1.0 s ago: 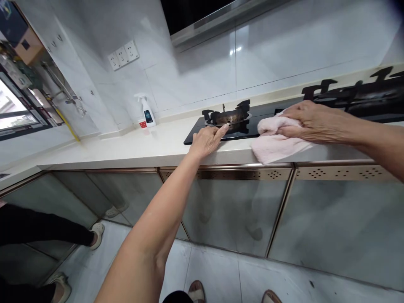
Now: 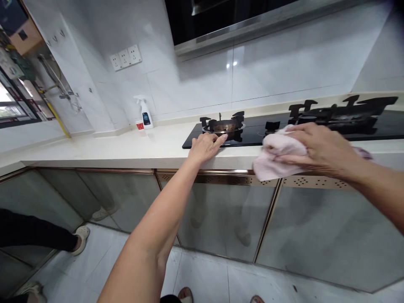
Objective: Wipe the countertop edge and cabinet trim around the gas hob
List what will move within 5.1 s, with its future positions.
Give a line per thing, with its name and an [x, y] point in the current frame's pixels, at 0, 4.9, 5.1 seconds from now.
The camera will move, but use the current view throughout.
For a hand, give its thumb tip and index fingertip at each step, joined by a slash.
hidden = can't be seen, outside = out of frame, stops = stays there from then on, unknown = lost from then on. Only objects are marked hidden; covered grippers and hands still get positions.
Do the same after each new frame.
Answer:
left hand: [227, 135]/[220, 145] [211, 193]/[208, 182] [196, 185]/[191, 174]

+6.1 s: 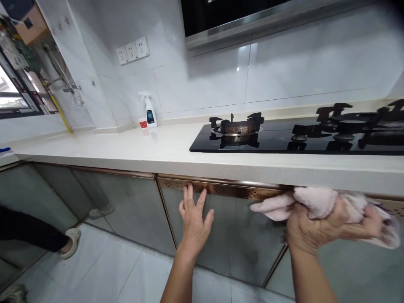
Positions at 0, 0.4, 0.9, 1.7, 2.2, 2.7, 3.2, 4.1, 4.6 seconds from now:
pink cleaning cloth: [322, 209] [271, 203] [196, 196] [259, 207] [255, 205] outside [288, 198] [188, 190] [194, 208]
left hand: [206, 210]/[205, 190] [210, 215]/[207, 193] [188, 213]/[185, 201] [201, 214]/[194, 201] [218, 218]/[213, 198] [221, 217]/[216, 197] [223, 216]/[216, 197] unknown
right hand: [286, 203]/[328, 188] [244, 203]/[260, 191] [178, 199]/[173, 190] [251, 217]/[239, 208] [254, 211]/[245, 202] outside [263, 201]/[282, 187] [172, 197]/[164, 194] [183, 222]/[176, 221]

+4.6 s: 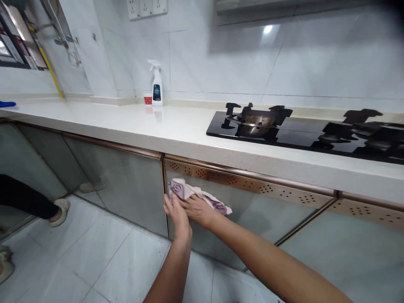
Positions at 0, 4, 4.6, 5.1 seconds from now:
pink cleaning cloth: [196, 194] hidden [209, 180] [243, 192]
left hand: [174, 195]/[169, 190] [217, 203]/[206, 186] [190, 193]/[178, 186] [223, 207]/[207, 189]

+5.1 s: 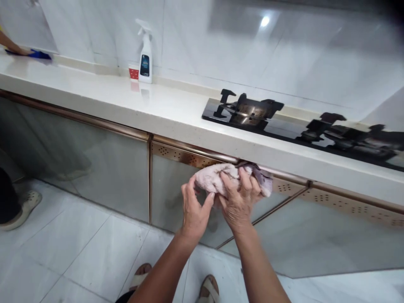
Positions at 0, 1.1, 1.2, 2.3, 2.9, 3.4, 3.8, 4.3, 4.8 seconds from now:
pink cleaning cloth: [230, 179] [229, 175] [227, 174] [156, 155] [276, 191] [164, 159] [203, 170] [260, 186] [161, 161]
left hand: [210, 193]/[196, 176] [235, 186]/[223, 169] [232, 185]/[225, 169] [158, 155]/[153, 139] [276, 205]/[291, 191] [167, 163]/[169, 149] [205, 177]/[212, 166] [263, 203]/[273, 191] [164, 167]/[164, 150]
right hand: [220, 188]/[223, 176] [254, 207]/[251, 199] [256, 209]/[254, 201] [272, 197]/[310, 184] [272, 201]/[303, 185] [269, 197]/[306, 185] [272, 196]/[304, 184] [278, 198]/[304, 185] [275, 196]/[306, 184]

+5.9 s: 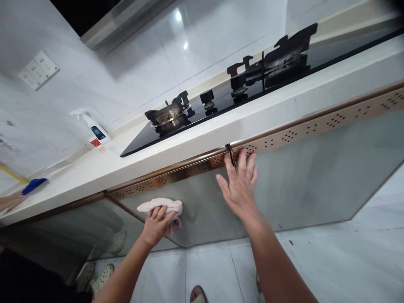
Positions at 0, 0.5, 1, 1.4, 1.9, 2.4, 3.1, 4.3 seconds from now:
pink cleaning cloth: [163, 210] [140, 204] [209, 176] [173, 194] [149, 205] [182, 199] [207, 189] [172, 182]
left hand: [169, 217]/[175, 212] [135, 200]/[128, 190] [219, 181]/[223, 170] [173, 196]/[172, 185] [145, 199]/[143, 188] [173, 192]/[170, 174] [212, 214]/[203, 179] [170, 188]/[163, 180]
right hand: [221, 177]/[229, 154] [218, 177]/[229, 155] [222, 176]/[229, 154] [221, 177]/[229, 154] [217, 178]/[227, 154] [193, 203]/[197, 209] [212, 188]/[203, 173] [158, 199]/[158, 185]

